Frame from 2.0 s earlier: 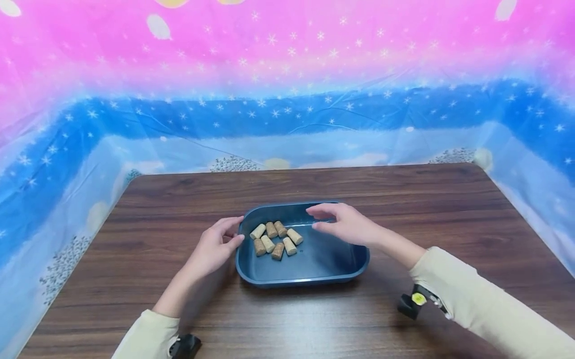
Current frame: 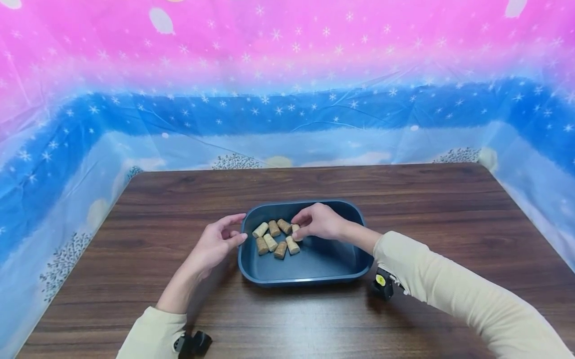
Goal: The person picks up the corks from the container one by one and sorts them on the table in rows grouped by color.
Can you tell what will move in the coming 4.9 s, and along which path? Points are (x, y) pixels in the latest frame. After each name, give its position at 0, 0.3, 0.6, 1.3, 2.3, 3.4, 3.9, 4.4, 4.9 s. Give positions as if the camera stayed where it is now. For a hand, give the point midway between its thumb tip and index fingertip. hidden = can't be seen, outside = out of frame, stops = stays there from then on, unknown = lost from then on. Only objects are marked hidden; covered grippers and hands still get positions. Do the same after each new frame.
light cork: (296, 232) (294, 231) (294, 227) (296, 210) (339, 185) (371, 199) (371, 203) stops
right hand: (287, 227) (285, 225) (285, 223) (289, 206) (329, 181) (360, 194) (361, 199) stops

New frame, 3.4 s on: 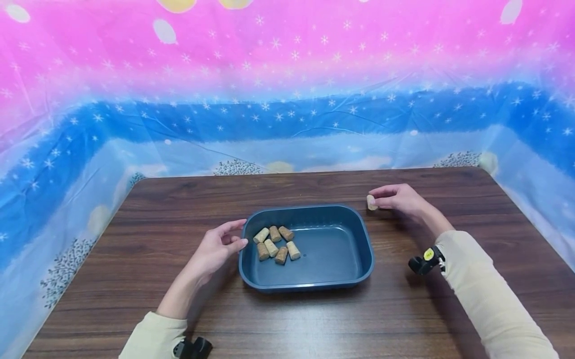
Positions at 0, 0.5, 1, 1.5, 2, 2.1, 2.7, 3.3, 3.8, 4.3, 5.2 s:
right hand: (360, 198) (362, 203) (362, 203) (362, 203) (362, 201) (363, 198) (352, 188) (320, 201) (298, 226) (287, 244) (284, 246)

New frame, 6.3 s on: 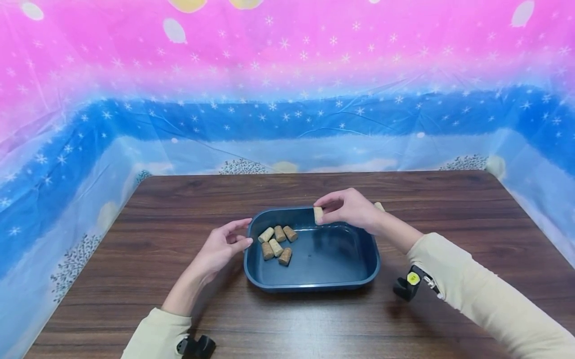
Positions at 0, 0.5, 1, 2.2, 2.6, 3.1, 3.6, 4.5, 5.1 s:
light cork: (319, 215) (341, 204) (361, 199) (394, 207) stops
right hand: (309, 212) (331, 202) (350, 195) (382, 202) (381, 205) (381, 206) (381, 206) (386, 193) (358, 187)

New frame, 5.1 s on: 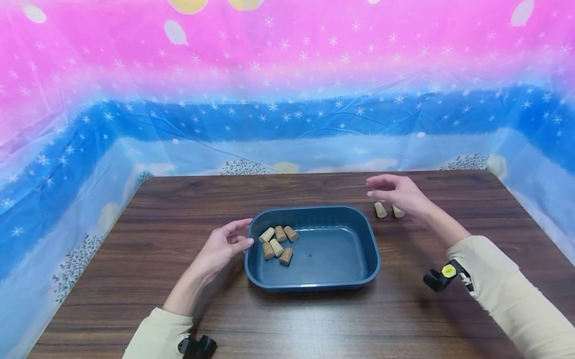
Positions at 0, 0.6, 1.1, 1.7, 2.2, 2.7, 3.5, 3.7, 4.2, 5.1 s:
light cork: (277, 247) (277, 247) (277, 247) (277, 247) (277, 247) (275, 251) (276, 241) (280, 236) (291, 222) (349, 191)
right hand: (359, 187) (317, 205) (286, 228) (270, 241) (268, 244) (267, 247) (269, 237) (273, 232) (285, 219) (339, 187)

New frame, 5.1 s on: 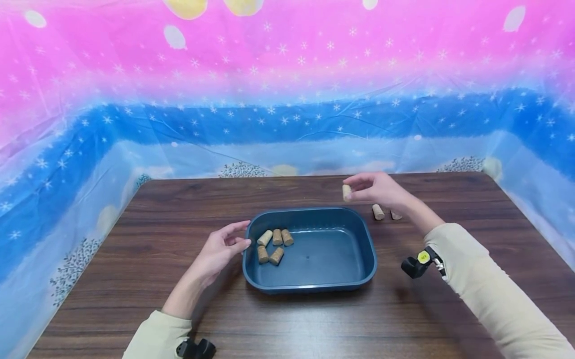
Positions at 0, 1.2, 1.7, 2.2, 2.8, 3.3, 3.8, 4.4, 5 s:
light cork: (347, 192) (399, 198) (406, 206) (409, 211) stops
right hand: (338, 189) (386, 193) (394, 201) (397, 206) (396, 206) (397, 207) (397, 202) (372, 184) (317, 194)

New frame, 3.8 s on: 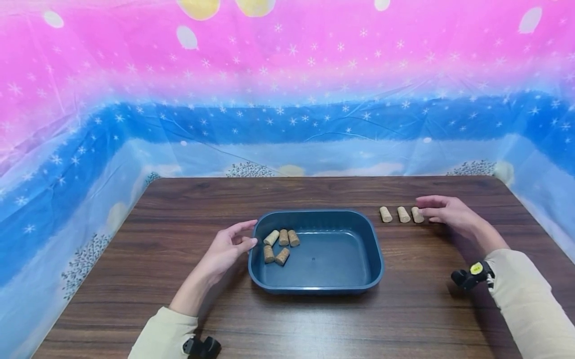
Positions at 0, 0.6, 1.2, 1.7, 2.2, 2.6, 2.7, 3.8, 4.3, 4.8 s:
light cork: (271, 238) (271, 238) (271, 238) (271, 238) (271, 238) (270, 240) (270, 241) (274, 236) (278, 230) (293, 223)
right hand: (405, 204) (380, 186) (325, 195) (289, 217) (269, 230) (264, 236) (265, 240) (267, 233) (272, 225) (286, 219)

